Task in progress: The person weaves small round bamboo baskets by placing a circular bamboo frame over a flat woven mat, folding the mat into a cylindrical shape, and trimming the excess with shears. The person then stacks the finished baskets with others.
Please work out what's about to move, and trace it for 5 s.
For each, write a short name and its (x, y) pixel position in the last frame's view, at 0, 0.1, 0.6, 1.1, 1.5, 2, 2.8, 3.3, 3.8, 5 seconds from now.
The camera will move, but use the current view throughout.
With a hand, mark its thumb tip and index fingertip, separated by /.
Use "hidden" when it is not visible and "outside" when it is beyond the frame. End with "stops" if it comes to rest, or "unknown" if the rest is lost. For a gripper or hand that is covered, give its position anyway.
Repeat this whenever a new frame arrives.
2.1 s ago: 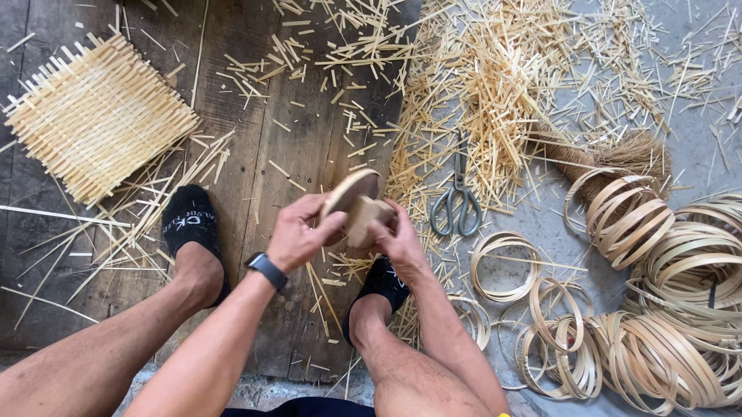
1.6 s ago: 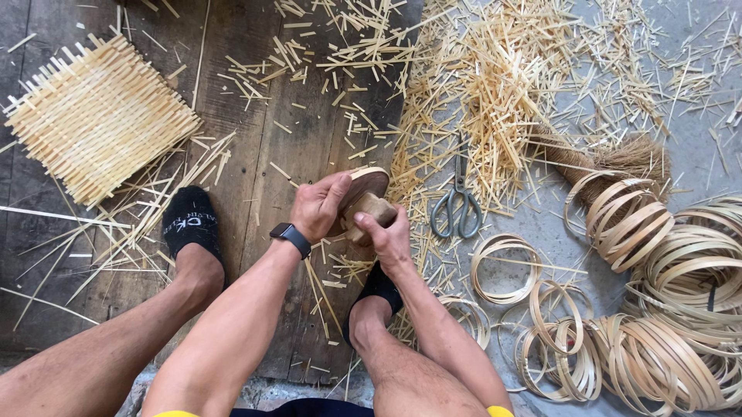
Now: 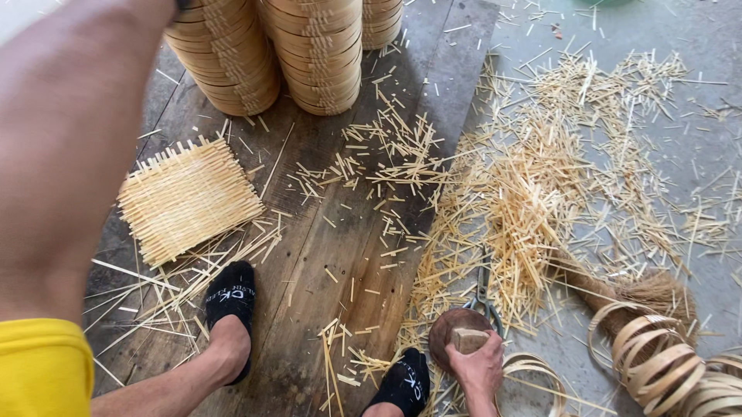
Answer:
round wooden mold with block handle: (461, 338) (462, 339) (464, 338) (468, 337) (390, 295) (372, 295) hidden hidden hidden hidden
woven bamboo mat: (189, 199) (189, 199) (189, 199) (189, 199) (189, 199) (184, 203) (349, 292) (356, 287) (356, 279) (382, 289)
left hand: (266, 24)/(280, 5) (248, 33)/(260, 18) (207, 22)/(213, 13) outside (356, 265)/(364, 264) (197, 240)/(193, 215) (328, 336)/(349, 322) (323, 277)/(317, 270) (325, 267)/(302, 242) (483, 329)/(482, 306)
right hand: (450, 347)/(494, 332) (450, 346)/(493, 331) (454, 352)/(493, 330) (459, 347)/(501, 327) (431, 300)/(410, 291) (401, 327)/(393, 330) (412, 303)/(399, 293) (390, 300)/(398, 290) (465, 318)/(478, 316) (639, 407)/(630, 378)

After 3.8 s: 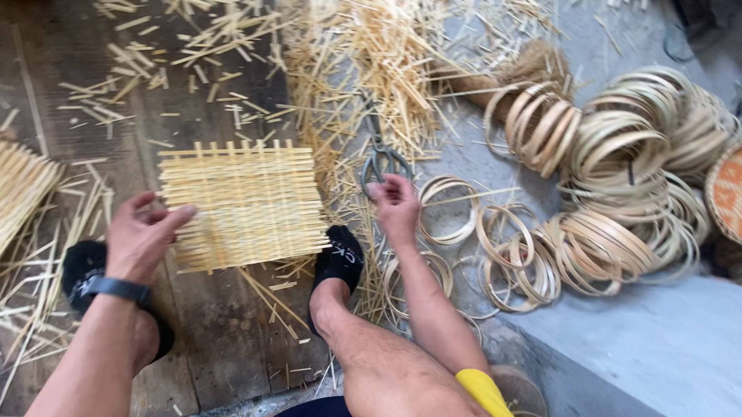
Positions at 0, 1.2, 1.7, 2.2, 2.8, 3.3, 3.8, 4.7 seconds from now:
woven bamboo mat: (243, 206) (259, 203) stops
circular bamboo frame ring: hidden (472, 210) (351, 309) (271, 232) (289, 275) (263, 228) (256, 224) (263, 199)
left hand: (191, 214)/(148, 198) (343, 212)/(337, 184) (247, 176)/(287, 259) (146, 186)/(168, 205) (253, 209)/(270, 241) (173, 193)/(196, 208) (162, 176)/(174, 211) (210, 202)/(204, 195)
right hand: (371, 189)/(383, 180) (522, 201)/(510, 179) (311, 255)/(315, 256) (344, 172)/(313, 193) (291, 193)/(323, 222) (326, 179)/(304, 204) (313, 167)/(299, 196) (307, 189)/(310, 182)

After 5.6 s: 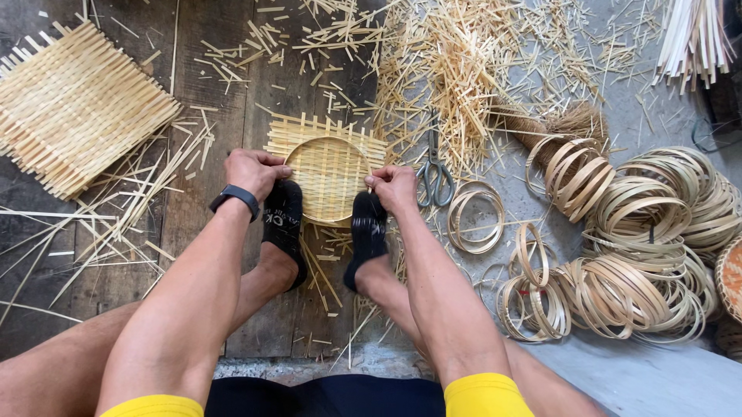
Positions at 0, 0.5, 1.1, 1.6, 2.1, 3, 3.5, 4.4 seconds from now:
round wooden mold with block handle: hidden hidden hidden hidden (333, 189) (318, 178) (337, 191) (333, 195)
woven bamboo mat: (327, 174) (333, 165) (332, 179) (331, 184) (335, 191) (319, 182) (336, 196) (331, 202)
circular bamboo frame ring: (327, 180) (325, 179) (332, 184) (332, 185) (335, 191) (319, 182) (335, 194) (330, 199)
gray metal shears: (434, 167) (434, 167) (434, 167) (434, 167) (440, 169) (376, 224) (383, 201) (377, 195)
left hand: (287, 174)/(281, 163) (339, 140)/(337, 136) (337, 137)/(333, 143) (341, 154)/(336, 138) (333, 234)/(329, 215) (333, 205)/(300, 155) (346, 219)/(327, 162) (326, 229)/(346, 176)
right hand: (368, 182)/(372, 178) (319, 218)/(318, 161) (346, 141)/(346, 140) (411, 116)/(397, 120) (432, 202)/(447, 188) (358, 219)/(362, 235) (388, 223)/(407, 213) (393, 202)/(399, 195)

